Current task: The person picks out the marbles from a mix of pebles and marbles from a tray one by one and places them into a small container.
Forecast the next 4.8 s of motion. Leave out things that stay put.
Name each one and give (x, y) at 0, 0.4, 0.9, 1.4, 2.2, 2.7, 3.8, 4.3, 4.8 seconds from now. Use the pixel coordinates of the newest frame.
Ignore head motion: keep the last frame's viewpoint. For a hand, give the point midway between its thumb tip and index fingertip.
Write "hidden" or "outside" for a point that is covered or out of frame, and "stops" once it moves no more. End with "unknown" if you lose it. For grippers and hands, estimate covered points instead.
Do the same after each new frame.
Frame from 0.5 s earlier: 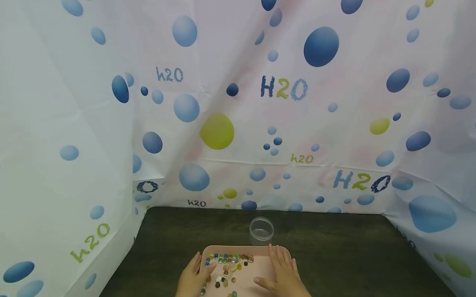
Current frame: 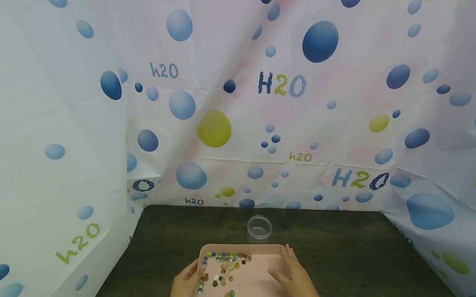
clear glass marble: hidden hidden hidden hidden hidden (227, 265) (224, 264) (228, 257) (236, 244)
left hand: (201, 263) (199, 265) (200, 267) (199, 273) stops
right hand: (274, 258) (282, 257) (272, 248) (247, 242) (230, 256) (228, 262) (223, 266) (226, 256) (237, 240)

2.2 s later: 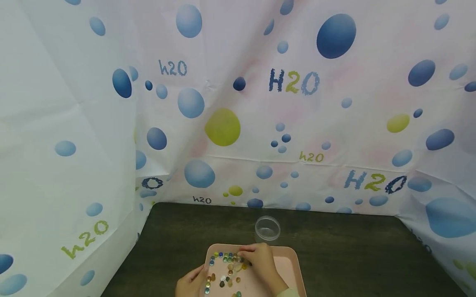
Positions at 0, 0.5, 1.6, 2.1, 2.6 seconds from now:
clear glass marble: hidden (234, 262) (231, 261) (235, 254) (244, 241)
right hand: (237, 253) (235, 259) (230, 263) (233, 253) (245, 237)

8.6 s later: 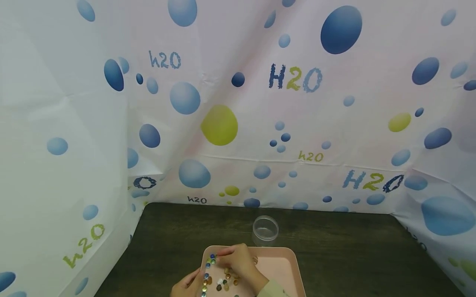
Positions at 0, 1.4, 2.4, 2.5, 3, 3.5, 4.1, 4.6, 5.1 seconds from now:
greenish glass marble: (213, 262) (213, 262) (206, 270) (206, 270) (207, 268) (227, 249) (249, 236) (269, 222) (267, 219)
right hand: (216, 258) (207, 268) (203, 272) (203, 272) (205, 268) (227, 247) (253, 235) (273, 222) (267, 218)

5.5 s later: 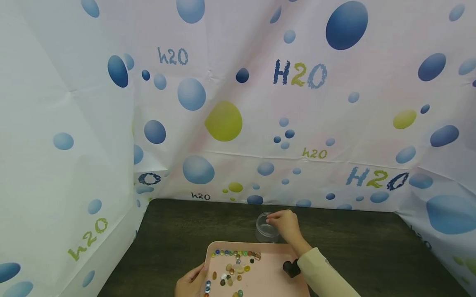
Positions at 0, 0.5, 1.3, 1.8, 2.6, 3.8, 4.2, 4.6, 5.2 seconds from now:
right hand: (267, 220) (266, 224) (265, 221) (253, 226) (222, 248) (211, 259) stops

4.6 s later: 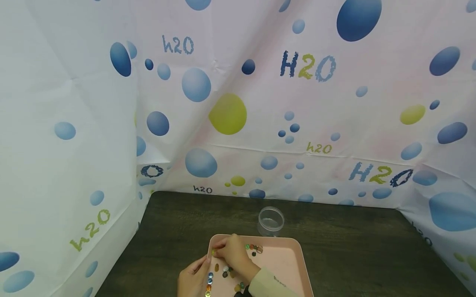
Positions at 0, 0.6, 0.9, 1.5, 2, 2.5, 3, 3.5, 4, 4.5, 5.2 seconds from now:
yellow glass marble: (214, 252) (216, 251) (229, 236) (253, 223) (272, 209) (275, 212) (271, 217) hidden hidden hidden hidden
right hand: (212, 252) (213, 250) (230, 235) (257, 224) (275, 210) (274, 211) (270, 218) (270, 218) (270, 217) (254, 226) (228, 239)

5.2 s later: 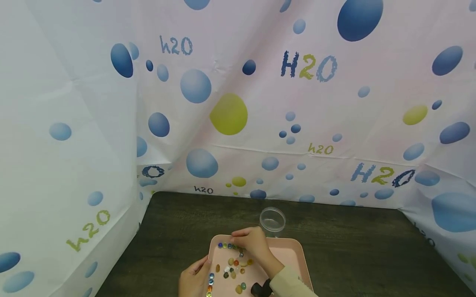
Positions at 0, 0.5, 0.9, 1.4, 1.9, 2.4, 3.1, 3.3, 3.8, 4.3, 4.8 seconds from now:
pale amber glass marble: (225, 245) (225, 245) (221, 247) (217, 250) (216, 253) (215, 252) (237, 228) (246, 224) (267, 215) (273, 212) (268, 214)
right hand: (230, 239) (223, 246) (220, 248) (215, 249) (213, 252) (212, 251) (238, 226) (247, 221) (270, 214) (273, 211) (269, 216)

